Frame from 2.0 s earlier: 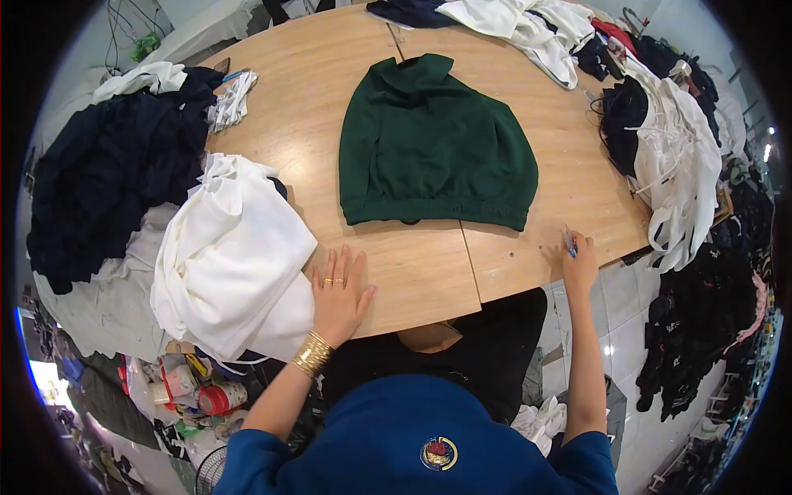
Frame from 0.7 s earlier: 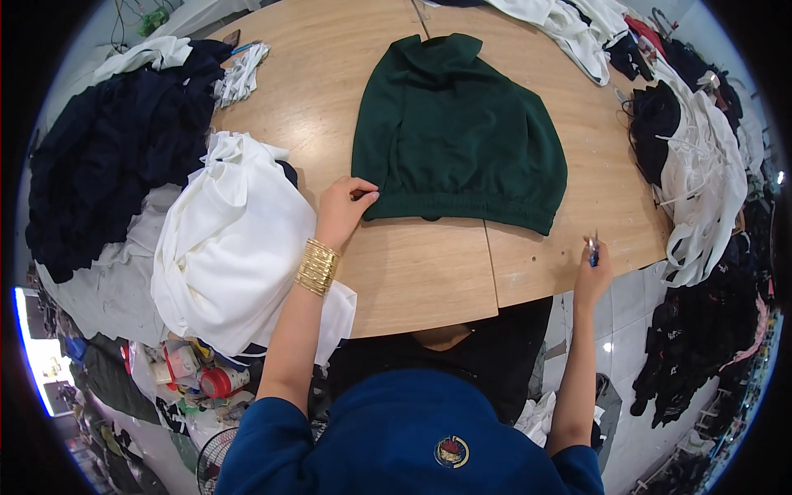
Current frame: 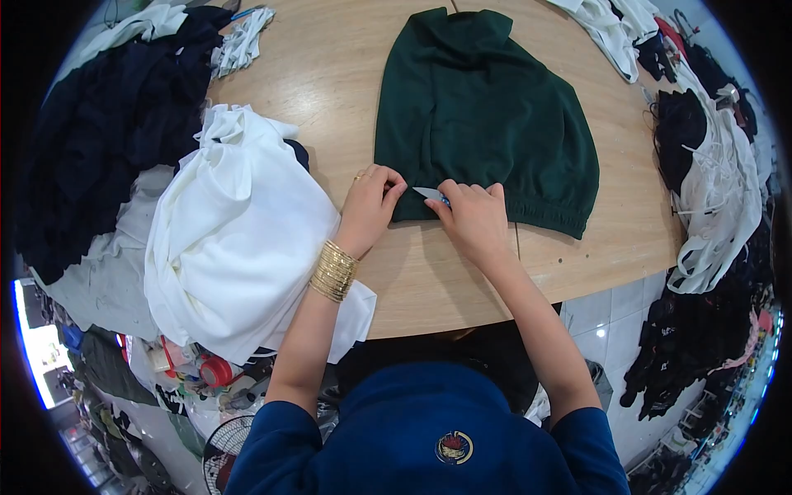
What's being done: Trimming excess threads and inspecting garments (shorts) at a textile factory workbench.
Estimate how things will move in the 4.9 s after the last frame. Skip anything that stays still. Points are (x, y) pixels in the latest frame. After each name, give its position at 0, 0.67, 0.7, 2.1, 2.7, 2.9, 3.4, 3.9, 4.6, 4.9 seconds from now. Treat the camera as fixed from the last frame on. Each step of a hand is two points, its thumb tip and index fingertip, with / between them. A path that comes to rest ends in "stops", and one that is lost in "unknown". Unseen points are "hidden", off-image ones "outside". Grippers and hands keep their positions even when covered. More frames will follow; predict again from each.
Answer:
dark green shorts: (485, 126) (485, 126) (485, 126) (491, 165) (501, 175) (493, 174) (507, 181) (510, 197) (513, 217) (515, 224)
blue thread snips: (437, 197) (430, 199) (431, 199) (555, 271) (569, 295) (570, 276) (575, 302) (579, 325) (585, 310) (591, 317)
left hand: (400, 186)/(396, 184) (400, 187)/(396, 186) (400, 186)/(396, 185) (437, 232)/(437, 196) (466, 278)/(479, 258) (517, 292)/(520, 283) (519, 270)/(532, 269) (509, 293)/(520, 273) (536, 324)/(526, 272) (535, 328)/(527, 277)
right hand: (432, 201)/(448, 197) (429, 204)/(445, 201) (429, 204)/(446, 201) (557, 270)/(560, 246) (561, 285)/(571, 270) (562, 272)/(573, 258) (556, 291)/(564, 275) (556, 311)/(570, 292) (558, 308)/(556, 318) (567, 311)/(569, 327)

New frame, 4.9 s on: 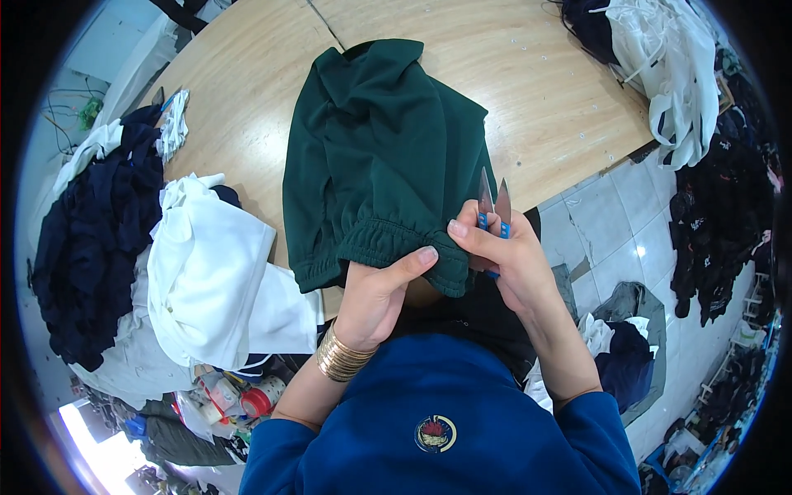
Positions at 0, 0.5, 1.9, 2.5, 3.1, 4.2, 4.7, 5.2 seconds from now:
dark green shorts: (386, 165) (385, 169) (384, 167) (375, 139) (264, 57) (274, 85) outside outside
blue thread snips: (494, 219) (488, 220) (503, 216) (543, 153) (495, 106) (488, 110) (478, 104) (477, 107)
left hand: (429, 255)/(413, 208) (423, 256)/(419, 214) (399, 239)/(399, 210) (273, 116)/(294, 101) (179, 8)/(182, 9) (190, 23)/(180, 27) (316, 44)/(315, 32) (372, 118)/(370, 98)
right hand: (452, 222)/(472, 240) (449, 221)/(470, 243) (461, 218)/(462, 220) (534, 151)/(538, 148) (502, 114)/(504, 97) (496, 117)/(499, 105) (482, 111)/(488, 102) (479, 116)/(486, 103)

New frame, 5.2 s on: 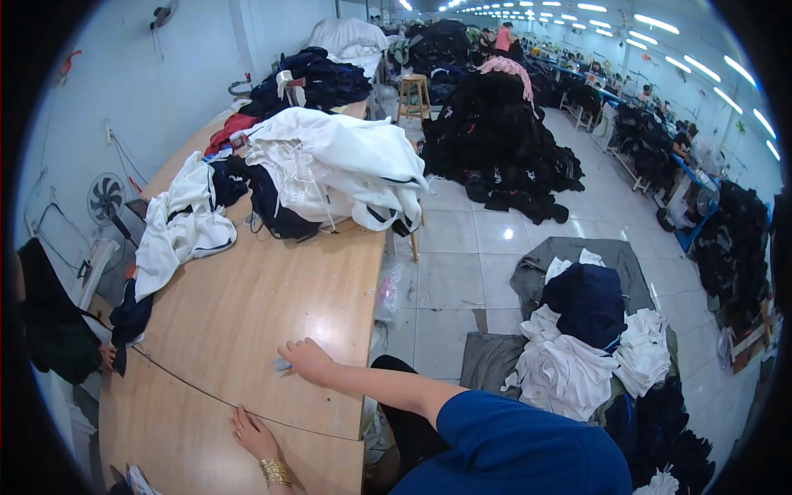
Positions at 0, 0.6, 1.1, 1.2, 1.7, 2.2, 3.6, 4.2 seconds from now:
blue thread snips: (285, 363) (300, 372) (296, 372) (299, 370) (304, 337) (304, 303) (315, 297) (308, 305)
left hand: (253, 418)/(239, 407) (256, 416)/(244, 408) (259, 414)/(244, 407) (258, 413)/(244, 407) (273, 435)/(257, 424) (276, 446)/(257, 434) (282, 442)/(262, 431) (281, 438)/(260, 428)
right hand: (294, 361)/(288, 352) (309, 368)/(302, 359) (306, 368)/(298, 359) (307, 367)/(298, 358) (310, 332)/(304, 327) (310, 307)/(301, 283) (336, 173)/(338, 138) (319, 305)/(311, 294)

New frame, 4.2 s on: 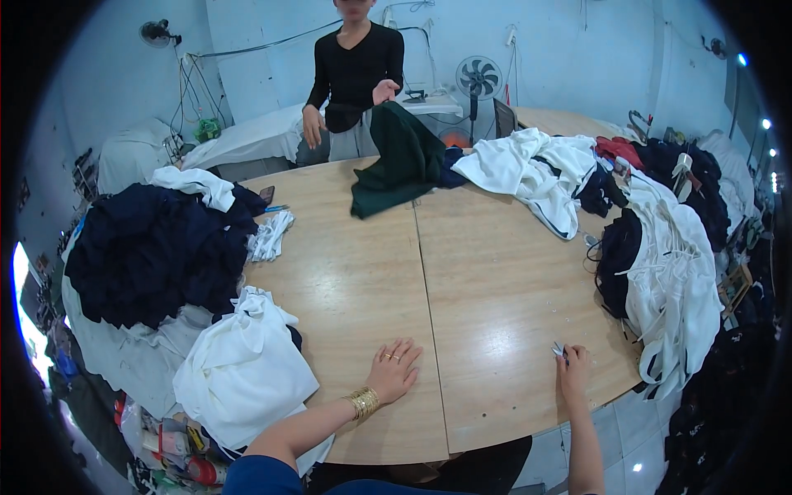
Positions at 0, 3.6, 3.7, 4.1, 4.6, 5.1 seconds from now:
dark green shorts: (398, 161) (398, 161) (398, 161) (369, 298) (377, 299) (383, 303)
blue thread snips: (561, 353) (361, 402) stops
left hand: (416, 371)/(418, 349) (318, 317)/(334, 309) (318, 317)/(335, 309) (316, 310)/(332, 302) (352, 327)/(343, 306) (344, 323)/(335, 300)

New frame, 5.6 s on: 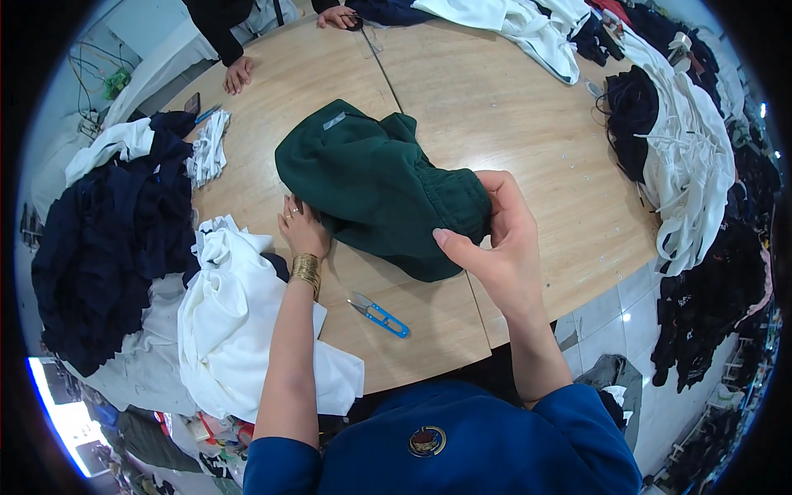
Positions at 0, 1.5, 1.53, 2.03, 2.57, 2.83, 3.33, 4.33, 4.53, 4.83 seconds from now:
dark green shorts: (377, 189) (383, 199) (383, 199) (381, 199) (382, 200) (383, 198) (383, 200) (400, 191) stops
right hand: (441, 233)/(459, 185) (452, 262)/(465, 206) (452, 263)/(465, 206) (464, 259)/(466, 206) (462, 258)/(464, 213) (464, 251)/(466, 203) (473, 242)/(465, 207) (546, 218)/(543, 210) (535, 219)/(539, 205) (534, 226)/(544, 206)

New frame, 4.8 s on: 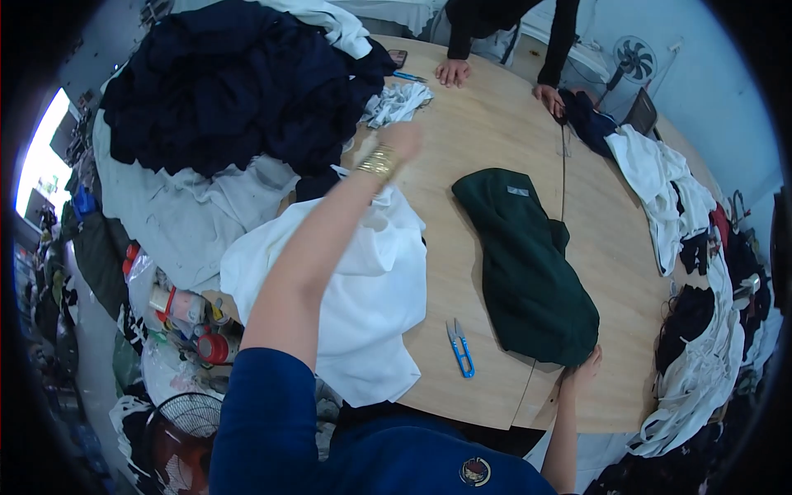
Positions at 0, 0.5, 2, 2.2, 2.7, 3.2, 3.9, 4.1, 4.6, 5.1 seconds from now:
dark green shorts: (530, 270) (530, 270) (530, 270) (530, 270) (568, 321) (642, 405) (632, 442) (634, 441) (598, 434) (593, 426)
small white fabric strip: hidden hidden (558, 236) (581, 392) (603, 439) (657, 422) (621, 465) (616, 481) (634, 481) (605, 450)
left hand: (421, 142)/(415, 145) (373, 157)/(371, 154) (551, 234)/(554, 231) (588, 383)/(593, 377) (612, 312)/(609, 304) (662, 356)/(663, 350) (619, 432)/(659, 397) (593, 473)/(642, 444) (599, 463)/(597, 461) (613, 437)/(608, 436)
right hand: (580, 355)/(596, 345) (574, 354)/(595, 340) (561, 351)/(586, 340) (577, 376)/(590, 363) (603, 420)/(599, 415) (648, 413)/(663, 404) (628, 448)/(666, 435) (621, 460)/(662, 440) (642, 468)/(643, 457) (610, 462)/(609, 456)

